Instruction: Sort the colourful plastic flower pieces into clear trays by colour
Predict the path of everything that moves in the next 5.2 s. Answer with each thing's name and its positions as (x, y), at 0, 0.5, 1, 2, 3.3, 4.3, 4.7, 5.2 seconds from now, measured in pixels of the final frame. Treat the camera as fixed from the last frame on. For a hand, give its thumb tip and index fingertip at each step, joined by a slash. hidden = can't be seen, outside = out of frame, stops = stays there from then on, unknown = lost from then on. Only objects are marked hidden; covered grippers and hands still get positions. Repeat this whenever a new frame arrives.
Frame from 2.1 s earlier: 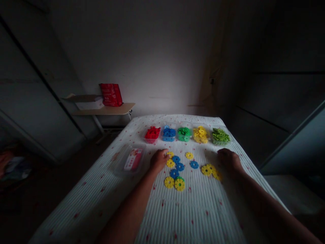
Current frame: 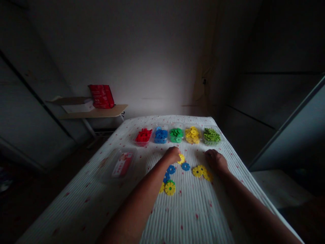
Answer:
yellow flower piece: (181, 158) (191, 135) hidden hidden hidden hidden hidden hidden
yellow flower piece: (181, 159) (191, 136) hidden hidden hidden hidden hidden hidden
yellow flower piece: (181, 160) (191, 136) hidden hidden hidden hidden hidden hidden
yellow flower piece: (202, 169) (202, 169) (202, 169) (201, 165) hidden (204, 162) stops
blue flower piece: (171, 169) (171, 169) (171, 169) (171, 169) (171, 169) (170, 170) (173, 167) (175, 145)
blue flower piece: (185, 166) (185, 166) (185, 166) (185, 166) (186, 166) (172, 168) (174, 166) (176, 145)
left hand: (178, 162)/(180, 157) (190, 137)/(189, 135) (166, 152)/(169, 152) (153, 159)/(155, 159) stops
right hand: (207, 155)/(205, 156) (208, 155)/(205, 155) (206, 155)/(205, 156) (204, 161)/(201, 162) (191, 164)/(185, 159) (173, 171)/(172, 166) (174, 168)/(174, 164) (175, 146)/(174, 145)

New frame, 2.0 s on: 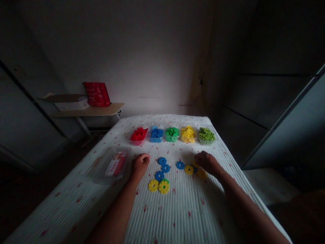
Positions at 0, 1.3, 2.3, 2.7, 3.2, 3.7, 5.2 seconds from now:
blue flower piece: (166, 168) (166, 168) (165, 169) (168, 165) (170, 144) hidden hidden
blue flower piece: (180, 165) (180, 164) (167, 166) (169, 164) (171, 144) hidden hidden
right hand: (198, 160)/(195, 161) (186, 163)/(180, 158) (168, 170)/(167, 165) (169, 167)/(169, 163) (170, 145)/(170, 144) (182, 156)/(181, 157) (169, 161)/(168, 160)

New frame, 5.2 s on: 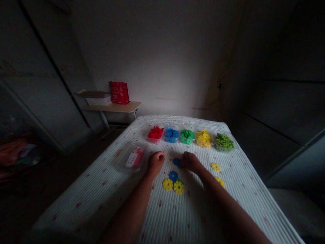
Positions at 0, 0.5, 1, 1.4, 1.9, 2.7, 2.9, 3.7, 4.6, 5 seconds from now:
yellow flower piece: (216, 167) (216, 167) (216, 167) (216, 167) (216, 167) (216, 167) (216, 167) (216, 167) (217, 169) (218, 180)
blue flower piece: (177, 161) (177, 161) (177, 161) (174, 172) (176, 165) hidden hidden hidden hidden hidden
blue flower piece: (173, 176) (173, 176) (173, 176) (173, 177) (176, 167) hidden hidden hidden hidden hidden
right hand: (183, 163)/(182, 162) (180, 162)/(176, 158) (180, 163)/(178, 161) (179, 178)/(172, 175) (178, 168)/(178, 164) (218, 159)/(216, 160) (217, 162)/(215, 162) (222, 164)/(218, 163) (220, 172)/(217, 168) (225, 185)/(218, 180)

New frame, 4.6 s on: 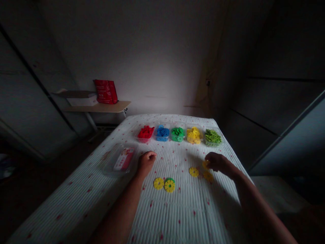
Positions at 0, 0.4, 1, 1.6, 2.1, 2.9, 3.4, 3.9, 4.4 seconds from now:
yellow flower piece: (170, 186) (170, 186) (170, 186) (170, 186) (170, 186) (171, 176) (165, 181) (158, 186) (158, 186)
yellow flower piece: (193, 172) (193, 172) (193, 172) (197, 133) hidden hidden hidden hidden hidden
yellow flower piece: (206, 164) (207, 174) (194, 170) (197, 132) hidden hidden hidden hidden hidden
yellow flower piece: (208, 176) (209, 176) (194, 172) (197, 133) hidden hidden hidden hidden hidden
green flower piece: (170, 180) (170, 180) (170, 180) (170, 180) (170, 180) (174, 181) (170, 168) (171, 156) (176, 131)
left hand: (154, 157)/(157, 156) (154, 156)/(157, 156) (153, 157)/(157, 156) (153, 157)/(157, 156) (168, 174)/(165, 174) (168, 181)/(173, 177) (167, 169)/(170, 169) (171, 156)/(170, 156) (168, 131)/(170, 129)
right hand: (209, 166)/(206, 163) (213, 178)/(207, 174) (196, 173)/(191, 170) (197, 132)/(198, 129) (191, 156)/(188, 158) (189, 155)/(188, 158) stops

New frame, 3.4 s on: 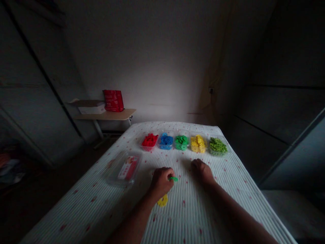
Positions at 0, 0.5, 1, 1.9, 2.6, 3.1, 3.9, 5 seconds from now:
yellow flower piece: (162, 200) (162, 200) (162, 200) (162, 194) (182, 167) hidden hidden hidden
yellow flower piece: (169, 193) (162, 199) (162, 199) (161, 198) (183, 173) hidden hidden hidden
green flower piece: (174, 179) (175, 166) (180, 140) hidden hidden hidden hidden hidden
left hand: (171, 180)/(174, 180) (175, 166)/(174, 166) (172, 139)/(174, 137) (155, 165)/(156, 165) (156, 166)/(158, 166) (160, 171)/(163, 173) (162, 172)/(164, 175) (161, 171)/(163, 172)
right hand: (193, 165)/(192, 168) (193, 166)/(191, 169) (193, 166)/(190, 169) (165, 196)/(159, 194) (181, 173)/(181, 174) (198, 156)/(198, 160) (194, 168)/(195, 172) (198, 167)/(196, 171)

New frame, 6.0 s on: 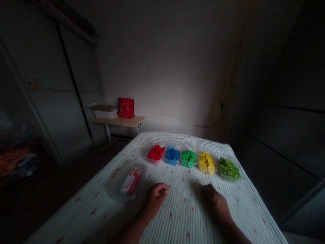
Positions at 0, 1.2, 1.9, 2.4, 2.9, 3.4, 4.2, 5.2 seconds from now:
clear tray of red pieces: (155, 154) (155, 154) (155, 154) (156, 153) (154, 151) (155, 147) (198, 196) (185, 179)
left hand: (166, 192)/(168, 192) (134, 176)/(130, 167) (160, 165)/(154, 153) (159, 161)/(153, 153) (155, 158)/(151, 155) (155, 154)/(151, 147) (186, 213)/(191, 189) (164, 186)/(168, 166)
right hand: (205, 192)/(203, 196) (205, 193)/(203, 196) (204, 192)/(203, 197) (204, 192)/(203, 196) (205, 192)/(203, 196) (205, 192)/(203, 196) (223, 181)/(211, 193) (199, 193)/(196, 181)

